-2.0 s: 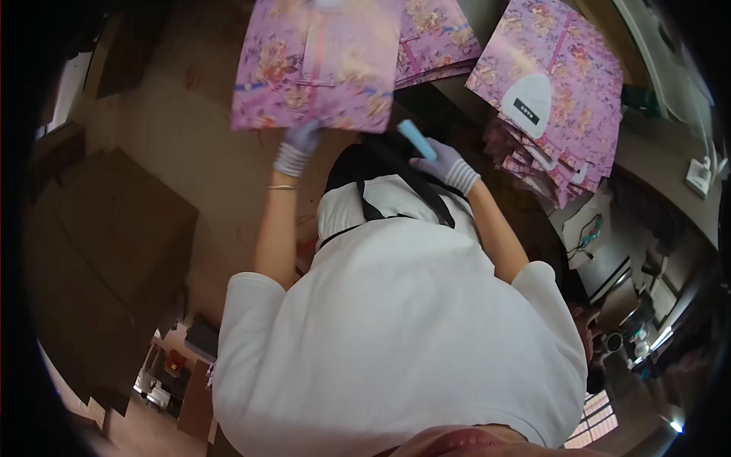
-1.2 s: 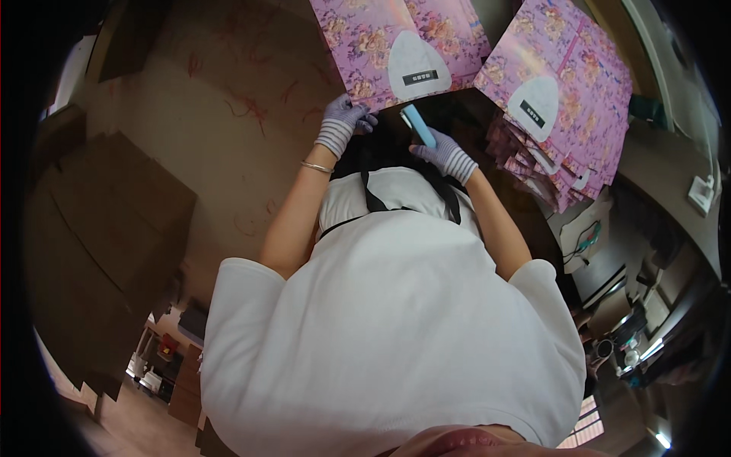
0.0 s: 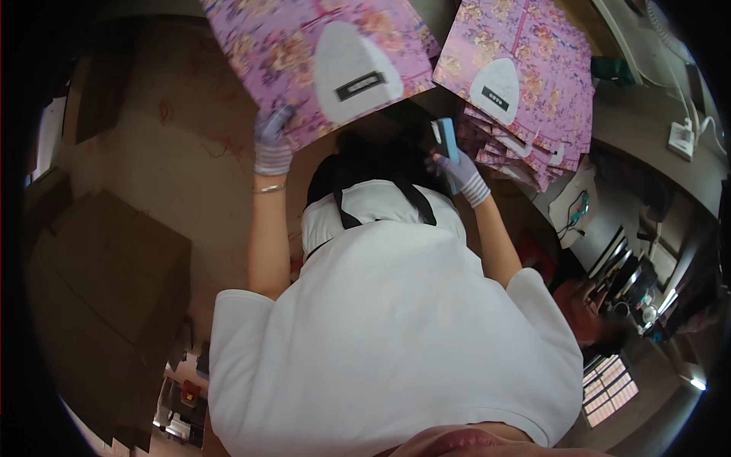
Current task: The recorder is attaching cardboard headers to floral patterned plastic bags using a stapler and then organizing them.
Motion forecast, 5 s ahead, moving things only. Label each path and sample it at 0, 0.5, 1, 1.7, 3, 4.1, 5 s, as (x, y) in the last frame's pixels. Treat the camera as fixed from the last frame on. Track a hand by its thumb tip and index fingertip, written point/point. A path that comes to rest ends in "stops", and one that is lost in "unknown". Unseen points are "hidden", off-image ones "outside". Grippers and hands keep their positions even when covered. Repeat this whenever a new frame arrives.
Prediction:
light blue stapler: (447, 141) (455, 162) (453, 152) (369, 127) (412, 139) (390, 143) (430, 112)
pink floral bag with white label: (320, 51) (487, 58) (568, 131) stops
pink floral bag with white label: (403, 35) (403, 35) (344, 34) (347, 58) (360, 62) (324, 70) (334, 78)
left hand: (292, 105)/(293, 87) (447, 81)/(456, 68) (342, 78)/(319, 81) (337, 125)/(338, 125) (308, 115)/(309, 113) (340, 124)/(341, 119) (310, 150)/(315, 140)
right hand: (435, 158)/(434, 154) (444, 175)/(442, 170) (443, 165)/(442, 162) (362, 147)/(374, 143) (408, 159)/(411, 145) (386, 161)/(390, 149) (422, 126)/(428, 135)

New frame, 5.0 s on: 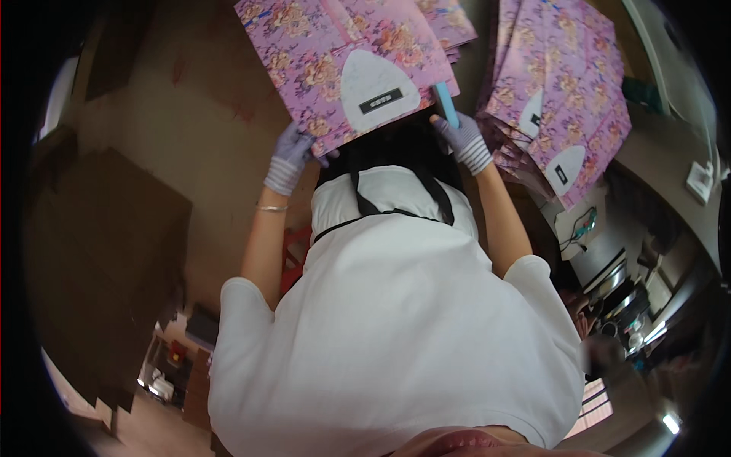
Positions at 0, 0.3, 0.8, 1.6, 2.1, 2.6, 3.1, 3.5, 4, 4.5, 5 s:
light blue stapler: (445, 105) (497, 158) (476, 160) (373, 124) (427, 103) (429, 141) (412, 129) (429, 141) (408, 129) (371, 126) (428, 93)
pink floral bag with white label: (346, 61) (461, 43) (549, 65) stops
pink floral bag with white label: hidden (313, 15) (366, 15) (362, 50) (356, 52) (321, 49) (273, 41) (318, 44) (323, 51) (328, 52) (325, 63)
left hand: (315, 131)/(322, 121) (382, 94)/(398, 84) (367, 69)/(338, 64) (343, 123)/(347, 124) (323, 123)/(328, 123) (289, 109)/(298, 106) (268, 97)/(283, 88) (264, 66)/(267, 68) (332, 122)/(335, 118) (341, 126)/(346, 119) (322, 138)/(326, 132)
right hand: (436, 119)/(441, 128) (488, 165)/(477, 159) (466, 168)/(457, 164) (363, 141)/(372, 139) (405, 117)/(411, 129) (418, 159)/(422, 150) (419, 150)/(428, 145) (418, 158)/(430, 151) (410, 159)/(408, 138) (369, 146)/(380, 139) (411, 109)/(416, 109)

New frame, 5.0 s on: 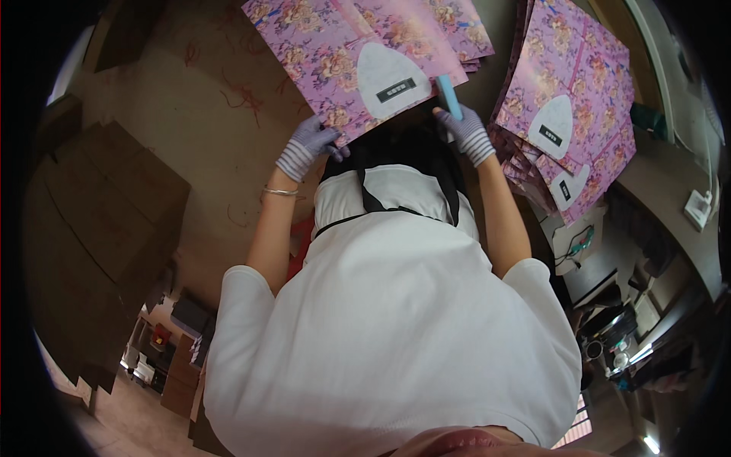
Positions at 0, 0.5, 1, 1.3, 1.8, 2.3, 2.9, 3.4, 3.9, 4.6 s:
light blue stapler: (449, 98) (494, 168) (491, 180) (443, 133) (394, 107) (442, 93) (475, 151) (440, 121) (414, 134) (429, 112)
pink floral bag with white label: (354, 55) (437, 37) (571, 115) stops
pink floral bag with white label: (465, 29) (465, 29) (465, 29) (415, 19) (400, 38) (381, 45) (381, 45) (389, 58) (382, 50) (372, 54)
left hand: (339, 130)/(343, 125) (367, 107)/(381, 98) (442, 91)/(437, 93) (365, 95)/(366, 100) (367, 113)/(371, 118) (325, 114)/(331, 115) (248, 79)/(278, 67) (376, 129)/(374, 130) (375, 116)/(377, 113) (350, 127)/(353, 124)
right hand: (431, 112)/(435, 113) (485, 182)/(477, 167) (478, 196)/(477, 180) (444, 155)/(447, 140) (394, 126)/(396, 118) (427, 106)/(435, 117) (461, 159)/(462, 156) (426, 138)/(428, 134) (406, 155)/(412, 140) (417, 126)/(419, 129)

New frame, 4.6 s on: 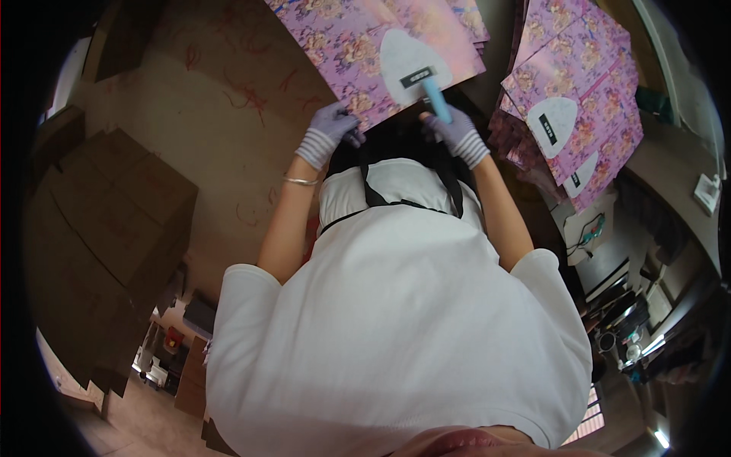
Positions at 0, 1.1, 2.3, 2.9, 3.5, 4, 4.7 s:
light blue stapler: (435, 101) (478, 153) (441, 133) (416, 114) (408, 89) (452, 82) (478, 125)
pink floral bag with white label: (375, 43) (579, 67) (588, 100) stops
pink floral bag with white label: hidden outside (394, 4) (388, 19) (399, 24) (383, 28) (374, 32)
left hand: (357, 118)/(360, 115) (536, 108)/(544, 75) (360, 62)/(345, 67) (336, 85)/(337, 85) (370, 92)/(374, 96) (333, 97)/(339, 97) (260, 82)/(289, 70)
right hand: (424, 115)/(426, 118) (468, 157)/(463, 147) (444, 152)/(444, 136) (418, 135)/(418, 117) (401, 112)/(405, 102) (436, 94)/(441, 105) (459, 137)/(462, 133)

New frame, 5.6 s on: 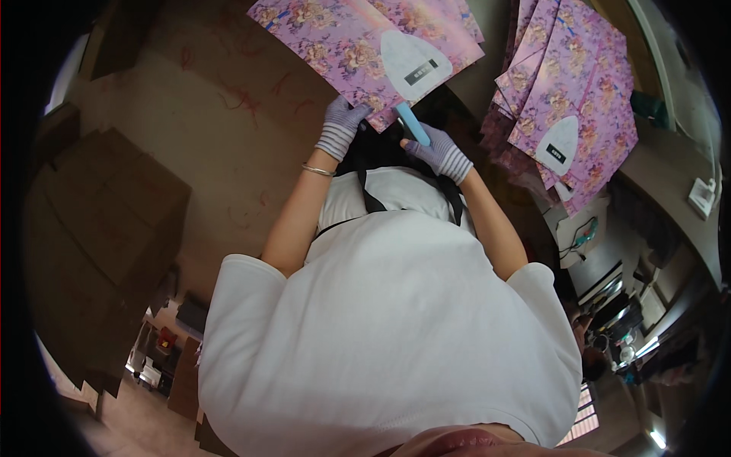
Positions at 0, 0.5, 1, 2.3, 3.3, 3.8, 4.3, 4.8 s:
light blue stapler: (412, 123) (445, 101) (481, 138) (399, 104) (403, 91) (392, 81) (436, 78) (454, 135)
pink floral bag with white label: (365, 46) (357, 54) (391, 23) (564, 69) stops
pink floral bag with white label: hidden hidden hidden (383, 16) (363, 15) (364, 15) (365, 24) (360, 36)
left hand: (367, 105)/(365, 100) (333, 120)/(334, 112) (330, 97)/(337, 73) (355, 97)/(358, 99) (350, 88)/(354, 91) (353, 94)/(359, 94) (319, 94)/(327, 94) (273, 69)/(289, 71)
right hand: (403, 143)/(408, 132) (428, 114)/(432, 117) (466, 148)/(466, 146) (393, 120)/(388, 118) (397, 111)/(397, 99) (390, 101)/(392, 94) (423, 88)/(429, 102) (443, 150)/(446, 143)

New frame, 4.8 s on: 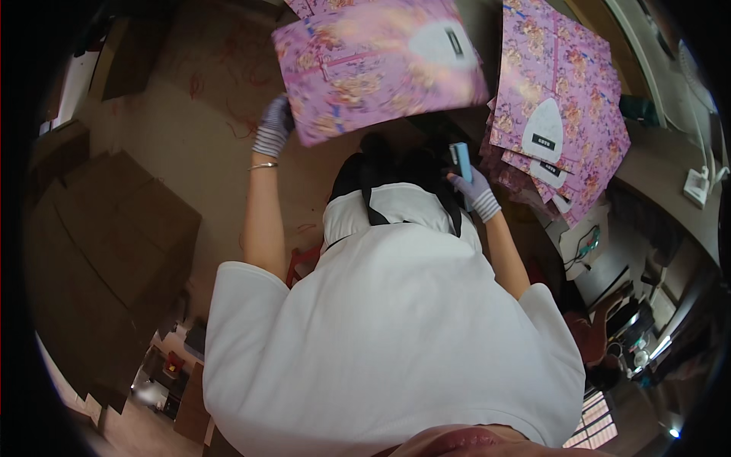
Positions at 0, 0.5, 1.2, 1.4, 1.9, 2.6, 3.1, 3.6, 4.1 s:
light blue stapler: (461, 162) (476, 143) (426, 131) (418, 136) (417, 157) (432, 131) (468, 142) (578, 212) (589, 200)
pink floral bag with white label: (377, 69) (409, 62) (384, 67) (380, 67) (381, 70) (374, 79) (382, 63) (610, 111) (614, 124)
left hand: (298, 94)/(312, 97) (320, 106)/(321, 103) (371, 133)/(370, 136) (381, 138)/(381, 139) (376, 135)/(378, 133) (356, 142)/(356, 144) (329, 137)/(331, 114) (517, 110)/(527, 102) (492, 81)/(490, 86)
right hand: (451, 177)/(454, 171) (461, 155)/(472, 150) (412, 148)/(416, 144) (408, 154)/(412, 148) (410, 172)/(417, 162) (422, 143)/(425, 149) (452, 156)/(452, 158) (554, 203)/(557, 200) (622, 174)/(627, 166)

